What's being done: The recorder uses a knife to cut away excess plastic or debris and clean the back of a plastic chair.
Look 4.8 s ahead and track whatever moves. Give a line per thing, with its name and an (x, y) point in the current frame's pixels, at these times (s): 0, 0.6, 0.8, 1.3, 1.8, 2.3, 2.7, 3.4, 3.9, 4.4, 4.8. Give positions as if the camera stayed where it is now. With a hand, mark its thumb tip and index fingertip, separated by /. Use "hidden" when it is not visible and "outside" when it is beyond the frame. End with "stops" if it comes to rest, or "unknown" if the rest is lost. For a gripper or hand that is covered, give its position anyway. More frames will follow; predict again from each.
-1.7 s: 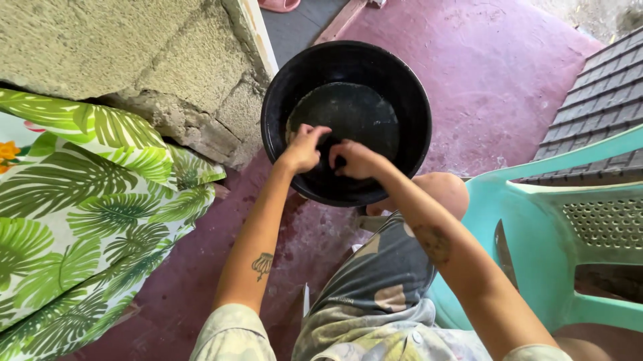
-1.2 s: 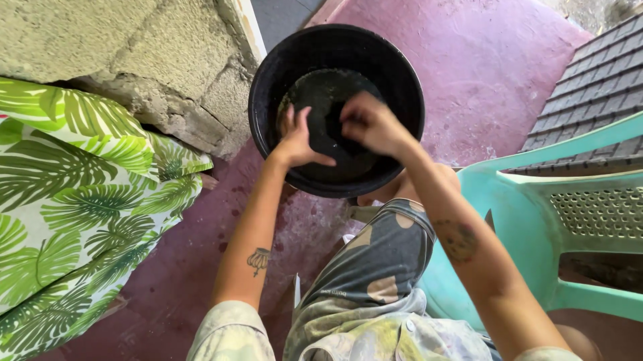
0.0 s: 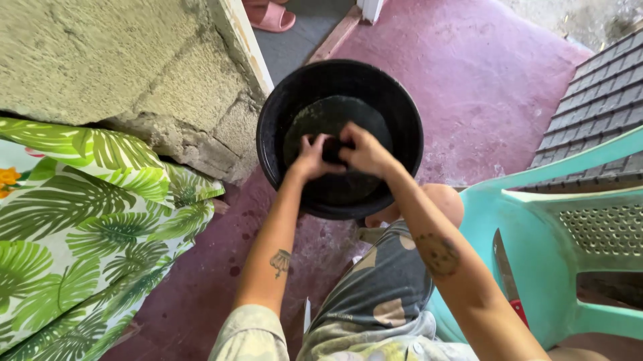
black cloth: (333, 150) (339, 145) (343, 132) (352, 158) (260, 212) (200, 274) (324, 202) (504, 247) outside (493, 221) (535, 257)
left hand: (341, 173)/(328, 131) (338, 117)/(310, 110) (353, 120)/(352, 120) (325, 123)/(342, 146) (227, 192)/(239, 196) (145, 282)/(139, 268) (320, 212)/(307, 195) (541, 234)/(508, 201) (510, 222)/(502, 194) (501, 217)/(502, 193) (497, 234)/(506, 224)
right hand: (343, 153)/(343, 141) (357, 109)/(326, 124) (362, 115)/(334, 126) (355, 142)/(345, 145) (261, 194)/(259, 169) (209, 255)/(212, 243) (334, 176)/(309, 178) (531, 243)/(540, 244) outside (502, 235)/(512, 221) (536, 267)/(564, 262)

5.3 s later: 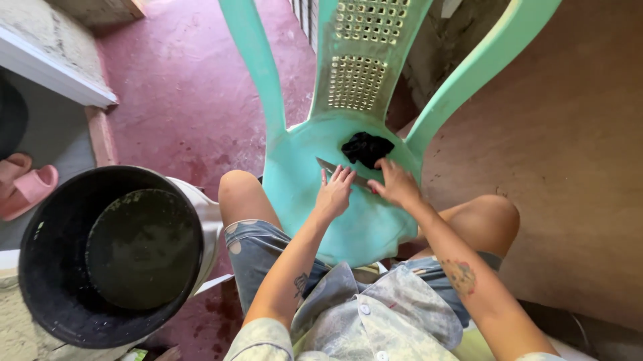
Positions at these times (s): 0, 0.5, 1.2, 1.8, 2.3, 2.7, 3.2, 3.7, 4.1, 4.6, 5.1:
red-handled knife: (363, 182) (361, 188) (369, 21) outside outside outside outside outside outside outside outside
left hand: (350, 190)/(353, 170) (346, 183)/(351, 178) (316, 43)/(309, 20) (305, 4)/outside outside (300, 3)/(296, 1) (300, 2)/outside (309, 1)/outside outside outside outside
right hand: (369, 184)/(379, 166) (362, 195)/(369, 185) (356, 44)/(373, 46) (364, 22)/(372, 20) (366, 14)/(375, 15) (378, 18)/(380, 19) (371, 16)/(383, 15) (373, 10)/(378, 9) (369, 4)/(380, 5) (372, 14)/(378, 13) (360, 6)/(365, 6)

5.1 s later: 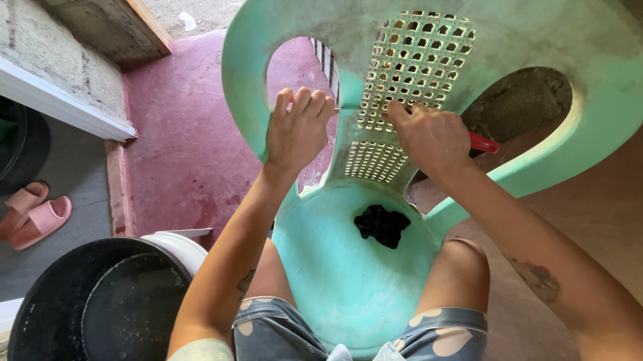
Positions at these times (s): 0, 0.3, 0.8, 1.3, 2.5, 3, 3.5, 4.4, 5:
red-handled knife: (407, 120) (408, 129) (416, 132) (415, 130) (416, 135) (414, 131) (415, 132) (402, 138) (408, 137)
left hand: (325, 108)/(324, 108) (326, 110)/(329, 105) (347, 119)/(331, 108) (344, 110)/(330, 104) (333, 121)/(328, 116) (339, 118)/(331, 110) (340, 123)/(330, 113) (329, 119)/(326, 116) (331, 113)/(327, 114)
right hand: (399, 117)/(405, 118) (396, 124)/(408, 126) (409, 127)/(417, 127) (412, 127)/(423, 129) (410, 133)/(412, 130) (405, 129)/(412, 128) (404, 129)/(411, 126) (402, 135)/(406, 133) (403, 132)/(410, 132)

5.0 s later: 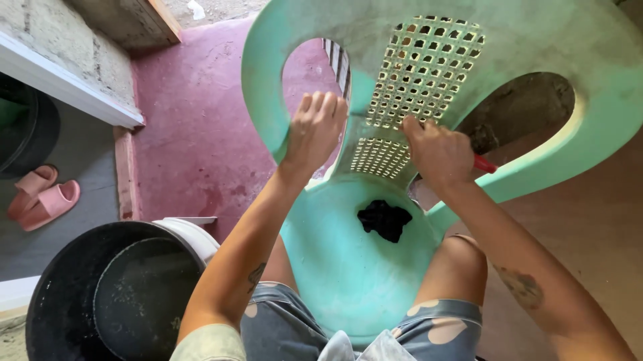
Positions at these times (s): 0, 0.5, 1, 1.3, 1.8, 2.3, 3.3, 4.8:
red-handled knife: (414, 134) (418, 138) (410, 216) (410, 245) (412, 260) (422, 132) (414, 109) (387, 129)
left hand: (339, 109)/(336, 109) (338, 121)/(338, 112) (358, 206)/(354, 188) (366, 232)/(354, 220) (363, 239)/(354, 225) (348, 117)/(335, 102) (324, 93)/(324, 81) (311, 156)/(285, 147)
right hand: (409, 129)/(416, 129) (409, 137)/(419, 138) (399, 216)/(415, 220) (395, 245)/(414, 244) (401, 258)/(412, 259) (408, 131)/(422, 130) (396, 108)/(410, 104) (389, 152)/(401, 124)

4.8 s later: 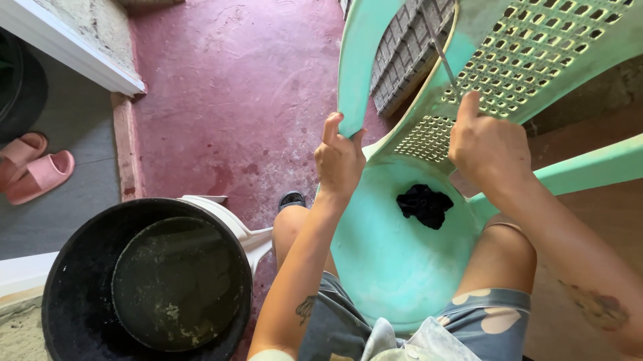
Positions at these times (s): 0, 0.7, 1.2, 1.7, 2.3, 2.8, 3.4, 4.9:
red-handled knife: (460, 100) (444, 103) (437, 130) (437, 134) (428, 141) (419, 143) (474, 150) (500, 119)
left hand: (362, 128)/(338, 115) (359, 123)/(334, 114) (358, 124)/(330, 114) (355, 125)/(327, 115) (355, 125)/(326, 116) (356, 123)/(327, 114) (387, 133)/(375, 115) (423, 85)/(420, 75)
right hand: (460, 127)/(478, 95) (452, 122)/(460, 104) (444, 142)/(441, 111) (432, 147)/(437, 117) (431, 152)/(429, 137) (422, 159)/(422, 130) (468, 150)/(464, 144) (454, 101)/(472, 99)

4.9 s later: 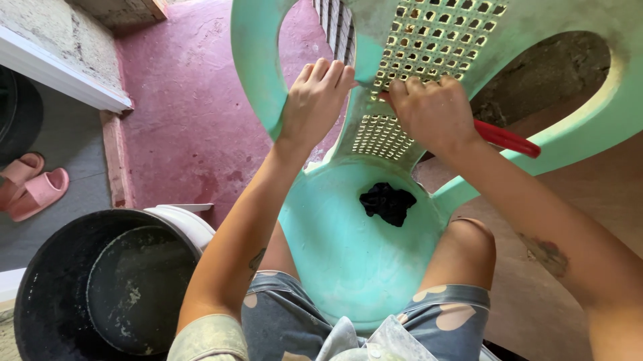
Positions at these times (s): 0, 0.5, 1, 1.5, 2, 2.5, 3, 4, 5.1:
red-handled knife: (432, 112) (437, 99) (443, 105) (460, 117) (459, 119) (463, 137) (444, 120) (448, 103) (437, 114)
left hand: (354, 84)/(349, 76) (352, 89)/(342, 84) (349, 93)/(343, 85) (344, 73)/(346, 57) (351, 77)/(360, 71) (353, 77)/(360, 71) (347, 102)/(347, 84) (357, 83)/(347, 77) (342, 94)/(338, 91)
right hand: (391, 97)/(407, 94) (401, 93)/(415, 92) (401, 99)/(417, 101) (427, 109)/(405, 88) (424, 109)/(409, 95) (424, 128)/(405, 114) (395, 110)/(408, 107) (396, 94)/(426, 89) (403, 105)/(419, 102)

